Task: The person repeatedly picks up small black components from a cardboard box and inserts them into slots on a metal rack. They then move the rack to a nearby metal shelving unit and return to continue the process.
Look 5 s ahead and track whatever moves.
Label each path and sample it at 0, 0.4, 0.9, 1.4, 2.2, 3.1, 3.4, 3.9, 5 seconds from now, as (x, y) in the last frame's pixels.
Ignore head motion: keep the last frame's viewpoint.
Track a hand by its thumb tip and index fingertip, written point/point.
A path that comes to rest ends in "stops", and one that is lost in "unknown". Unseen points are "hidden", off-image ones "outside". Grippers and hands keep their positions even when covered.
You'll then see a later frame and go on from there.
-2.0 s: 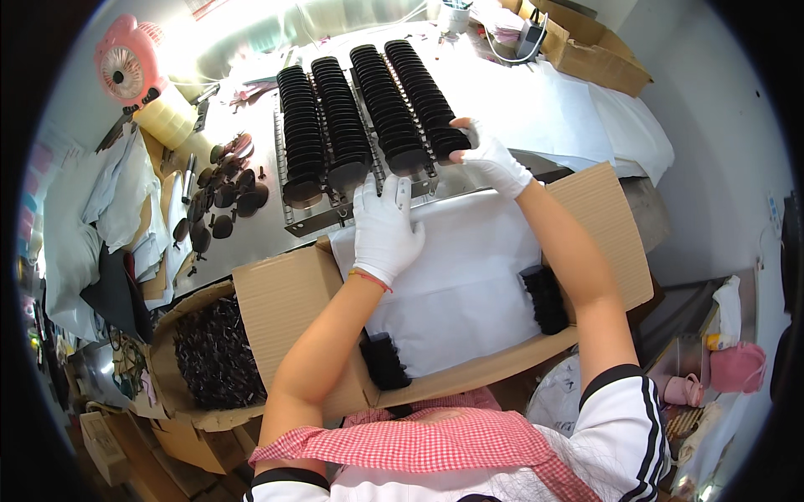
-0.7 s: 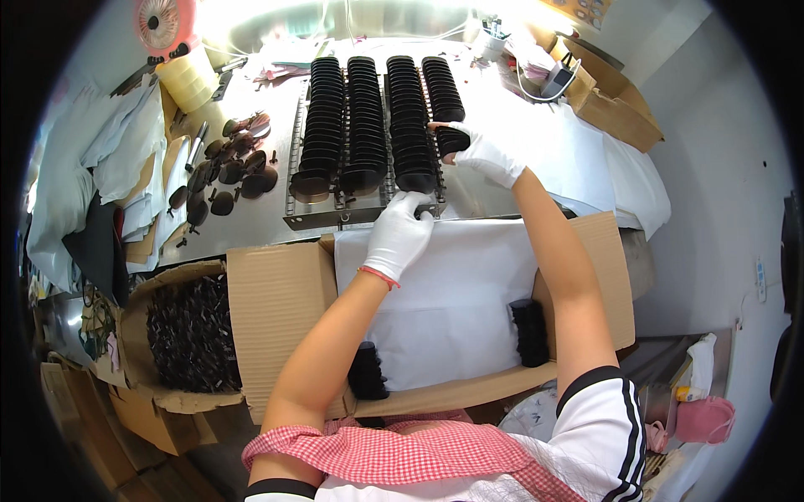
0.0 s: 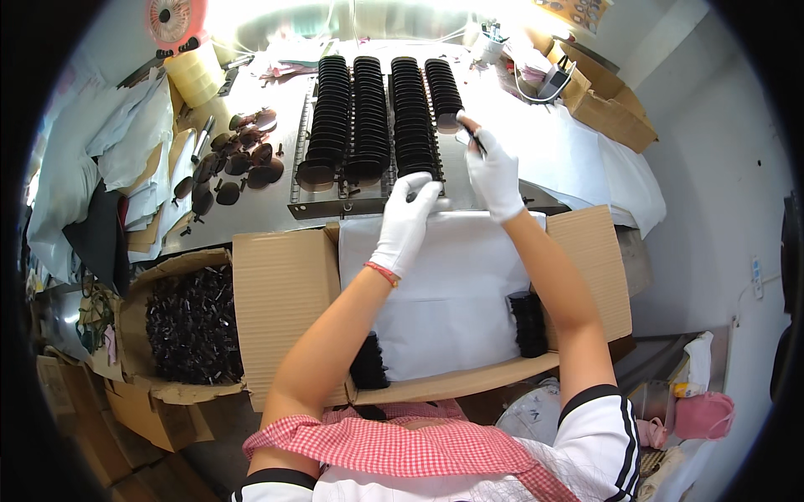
stack of dark lenses: (443, 95) (443, 95) (423, 201) (412, 198) (421, 202) (421, 196) (417, 205) (427, 208) (521, 294)
left hand: (429, 186)/(433, 179) (434, 205)/(429, 206) (430, 207)/(433, 198) (426, 185)/(429, 179) (434, 208)/(434, 200) (417, 169)/(413, 162) (440, 208)/(432, 196) (444, 213)/(432, 192) (506, 299)/(509, 270)
right hand: (464, 151)/(458, 121) (459, 125)/(471, 101) (442, 128)/(439, 94) (461, 110)/(451, 88) (434, 98)/(431, 78) (434, 209)/(417, 160) (446, 81)/(455, 68) (434, 79)/(426, 66) (536, 285)/(527, 275)

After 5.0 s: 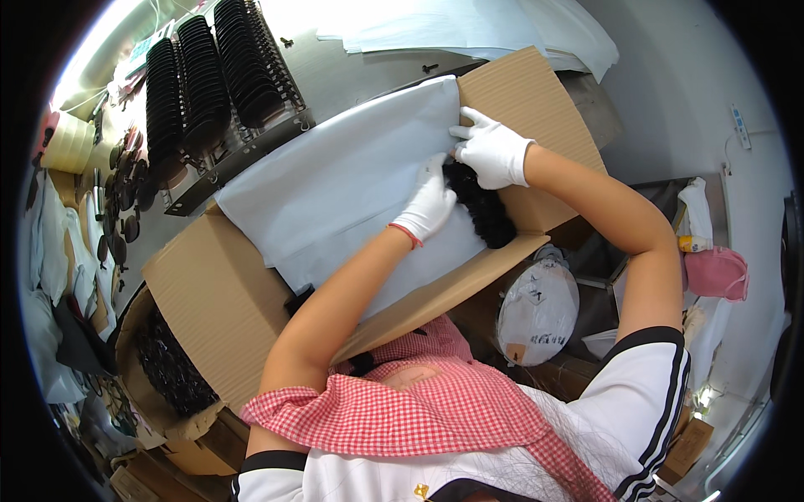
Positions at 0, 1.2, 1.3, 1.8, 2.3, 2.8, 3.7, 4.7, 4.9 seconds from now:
stack of dark lenses: (203, 82) (196, 81) (191, 79) (171, 85) (225, 221) (213, 173) (228, 164) (210, 144) (167, 168)
left hand: (449, 188)/(442, 154) (184, 177)/(180, 171) (185, 176)/(180, 170) (181, 182)/(169, 176) (215, 185)/(213, 191) (224, 167)/(221, 157) (254, 143)/(247, 142) (219, 113)/(225, 105) (172, 126)/(169, 118)
right hand: (478, 162)/(464, 153) (223, 135)/(234, 88) (223, 135)/(218, 92) (224, 127)/(185, 117) (211, 129)/(220, 75) (215, 99)/(196, 68) (206, 61)/(226, 20) (210, 65)/(192, 52) (212, 111)/(201, 96)

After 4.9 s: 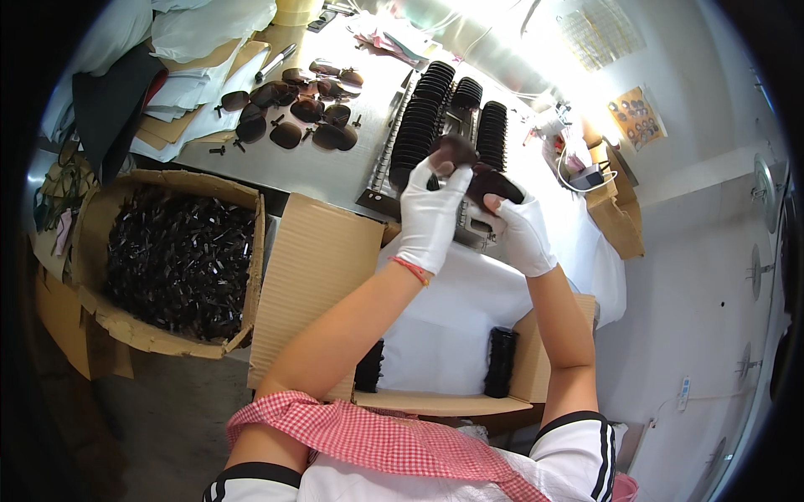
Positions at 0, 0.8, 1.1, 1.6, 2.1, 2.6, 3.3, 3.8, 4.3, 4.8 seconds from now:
stack of dark lenses: (435, 183) (435, 225) (453, 231) (455, 233) (452, 225) (483, 297) (502, 328) stops
stack of dark lenses: (421, 120) (421, 120) (421, 120) (421, 120) (421, 120) (421, 120) (421, 120) (430, 122) (436, 125) (447, 221)
single brown tinted lens: (455, 152) (342, 137) (342, 137) (342, 137) (342, 137) hidden hidden hidden hidden hidden
left hand: (462, 168)/(453, 152) (436, 184)/(433, 187) (459, 231)/(447, 206) (460, 241)/(450, 225) (465, 234)/(459, 214) (469, 271)/(482, 267) (398, 194)/(423, 154) (395, 173)/(383, 145) (383, 173)/(378, 150) (402, 140)/(401, 98)
right hand: (487, 198)/(479, 172) (466, 166)/(456, 150) (464, 98)/(469, 86) (451, 101)/(463, 77) (488, 88)/(488, 78) (468, 312)/(486, 280) (489, 333)/(513, 308) (416, 217)/(421, 218) (406, 224)/(451, 189) (424, 221)/(435, 197)

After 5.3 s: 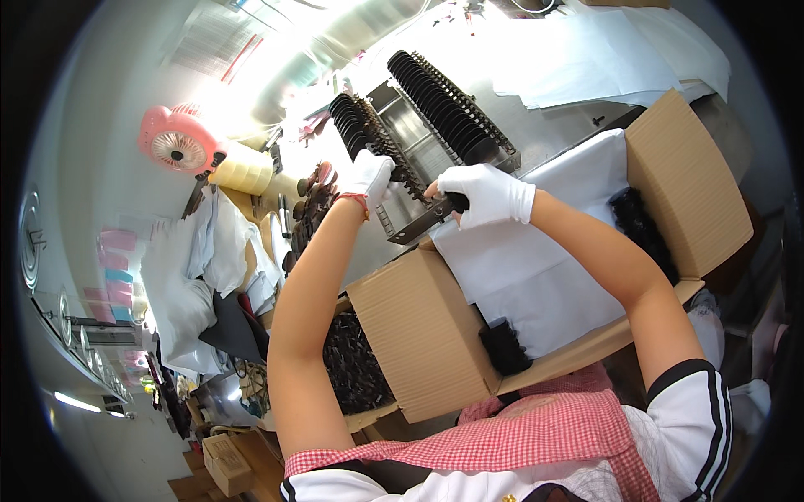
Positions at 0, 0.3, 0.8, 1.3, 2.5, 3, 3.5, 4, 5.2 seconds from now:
stack of dark lenses: (457, 200) (442, 189) (446, 191) (417, 188) (405, 171) (432, 199) (436, 176) (498, 199) (503, 219)
left hand: (387, 166)/(381, 168) (395, 199)/(392, 187) (367, 151)/(354, 148) (407, 194)/(402, 188) (393, 172)/(389, 170) (348, 127)/(333, 95) (350, 119)/(344, 118) (447, 185)/(434, 164) (488, 192)/(492, 194)
right hand: (458, 214)/(432, 195) (423, 216)/(414, 162) (437, 210)/(425, 177) (408, 216)/(401, 161) (396, 213)/(395, 144) (429, 216)/(418, 193) (416, 196)/(417, 159) (479, 210)/(481, 170) (488, 247)/(495, 182)

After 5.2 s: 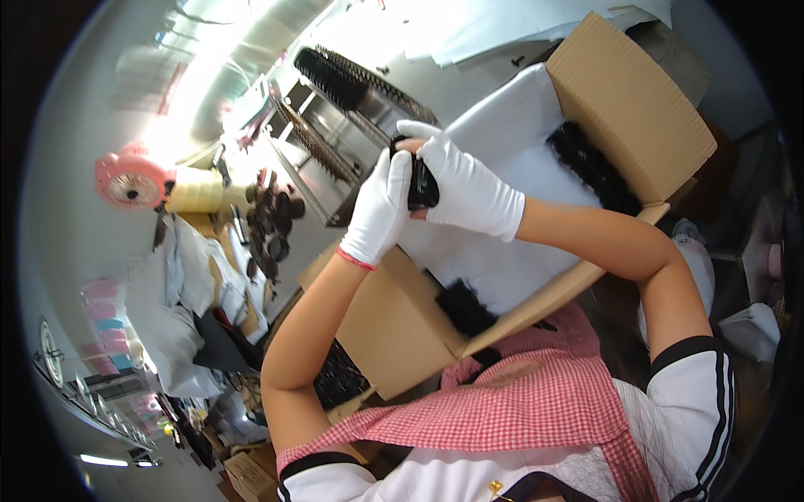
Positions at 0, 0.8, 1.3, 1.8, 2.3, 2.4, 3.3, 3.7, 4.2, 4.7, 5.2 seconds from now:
stack of dark lenses: (417, 178) (453, 275) (438, 283) (447, 287) stops
stack of dark lenses: (330, 78) (330, 78) (330, 78) (324, 68) (328, 69) (329, 70) (341, 128) (354, 111) (357, 118) (362, 93) (359, 107)
left hand: (400, 156)/(411, 157) (452, 294)/(458, 266) (435, 266)/(432, 267) (362, 86)/(321, 83) (356, 94)/(319, 84) (356, 95)/(326, 89) (355, 127)/(346, 124) (320, 85)/(301, 77) (347, 81)/(340, 80) (364, 106)/(369, 120) (322, 58)/(308, 53)
right hand: (415, 210)/(401, 144) (481, 249)/(461, 213) (448, 294)/(437, 254) (371, 159)/(371, 132) (371, 163)/(368, 138) (371, 163)/(369, 140) (334, 163)/(321, 105) (358, 133)/(339, 110) (364, 136)/(344, 119) (350, 130)/(344, 85) (360, 130)/(350, 107)

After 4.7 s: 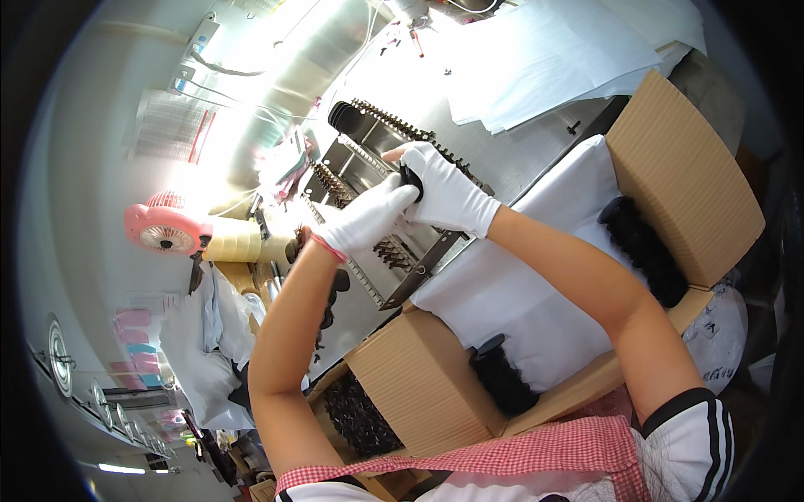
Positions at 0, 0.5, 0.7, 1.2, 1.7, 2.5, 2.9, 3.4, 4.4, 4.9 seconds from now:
slotted metal rack: (387, 201) (387, 201) (387, 201) (387, 201) (387, 201) (387, 201) (387, 201) (387, 201) (339, 201) (255, 311)
stack of dark lenses: (411, 183) (407, 199) (406, 195) (403, 197) (433, 201) (436, 203) (465, 309) (483, 352) (475, 365) (475, 365)
left hand: (411, 189)/(416, 199) (359, 111)/(344, 104) (353, 115)/(345, 110) (393, 196)/(393, 193) (412, 223)/(390, 210) (403, 214)/(392, 221) (452, 279)/(464, 259) (497, 333)/(492, 324) (410, 293)/(338, 292) (280, 356)/(242, 391)
right hand: (397, 212)/(387, 159) (407, 210)/(395, 184) (402, 208)/(396, 176) (387, 225)/(381, 163) (424, 219)/(419, 183) (420, 217)/(416, 179) (454, 306)/(438, 267) (525, 326)/(510, 305) (367, 242)/(362, 218) (209, 394)/(192, 347)

